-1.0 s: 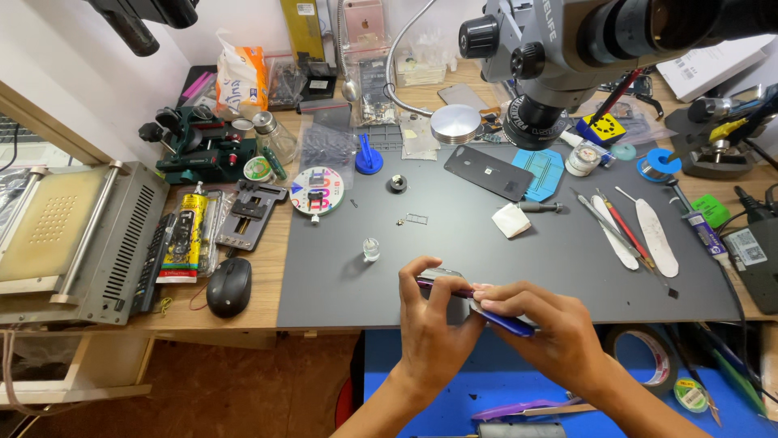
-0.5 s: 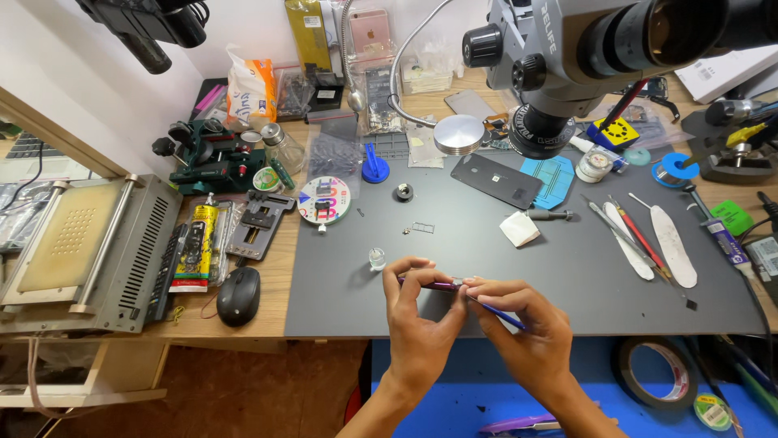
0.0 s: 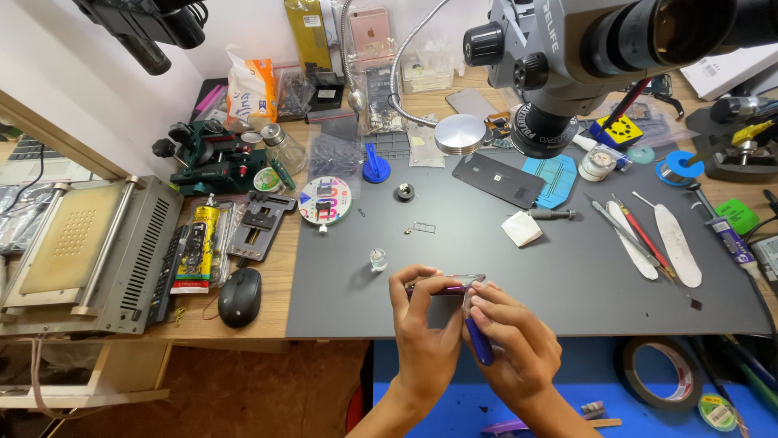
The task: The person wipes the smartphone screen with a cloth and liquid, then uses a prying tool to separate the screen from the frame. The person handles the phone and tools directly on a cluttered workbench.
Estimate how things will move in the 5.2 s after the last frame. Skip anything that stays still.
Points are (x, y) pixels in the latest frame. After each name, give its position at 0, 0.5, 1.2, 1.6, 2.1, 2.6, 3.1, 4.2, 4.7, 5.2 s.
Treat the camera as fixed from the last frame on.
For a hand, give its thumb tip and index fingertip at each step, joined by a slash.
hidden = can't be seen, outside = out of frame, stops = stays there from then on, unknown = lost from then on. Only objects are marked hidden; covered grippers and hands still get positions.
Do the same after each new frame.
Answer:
red-framed smartphone: (442, 286) (459, 297) (477, 287) (483, 278) (483, 278) (484, 280) (492, 283) (478, 274) stops
blue-handled prying tool: (477, 332) (514, 327) (566, 345) (542, 299) (532, 307) (527, 315) (556, 303) (572, 301) (550, 294) (530, 298)
left hand: (465, 295)/(458, 286) (487, 314)/(461, 284) (499, 298)/(463, 245) (513, 293)/(478, 242) (519, 292)/(484, 244) (517, 290)/(490, 250) (536, 301)/(510, 254) (528, 288)/(508, 249) (542, 287)/(500, 254) (460, 281)/(464, 256)
right hand: (463, 315)/(476, 318) (490, 324)/(495, 319) (542, 324)/(561, 340) (515, 295)/(523, 292) (512, 295)/(517, 292) (511, 296)/(519, 294) (530, 296)/(542, 296) (554, 298)/(561, 304) (535, 302)/(534, 290) (524, 293)/(517, 286)

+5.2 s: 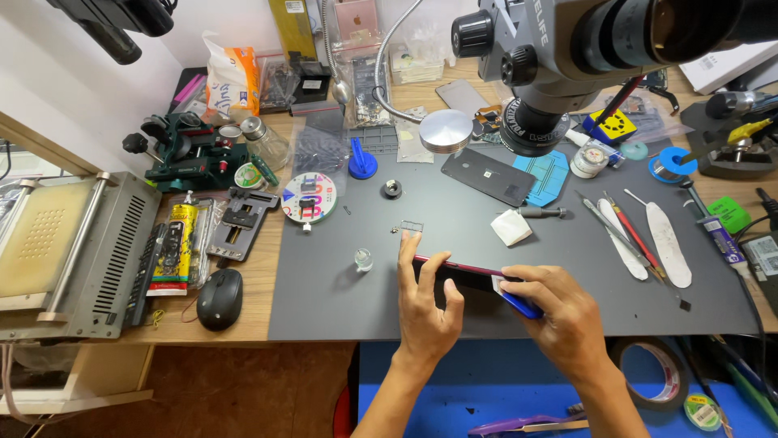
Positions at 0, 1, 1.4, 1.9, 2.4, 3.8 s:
blue-handled prying tool: (517, 299) (499, 306) (499, 303) (501, 298) (502, 302) (580, 270)
left hand: (446, 282)/(450, 256) (463, 285)/(391, 250) (455, 279)/(412, 245) (442, 274)/(420, 247) (422, 276)/(421, 252) (412, 276)/(406, 237)
right hand: (511, 294)/(504, 287) (491, 298)/(489, 292) (487, 297)/(488, 290) (492, 293)/(490, 286) (492, 299)/(490, 290) (491, 323)/(497, 292)

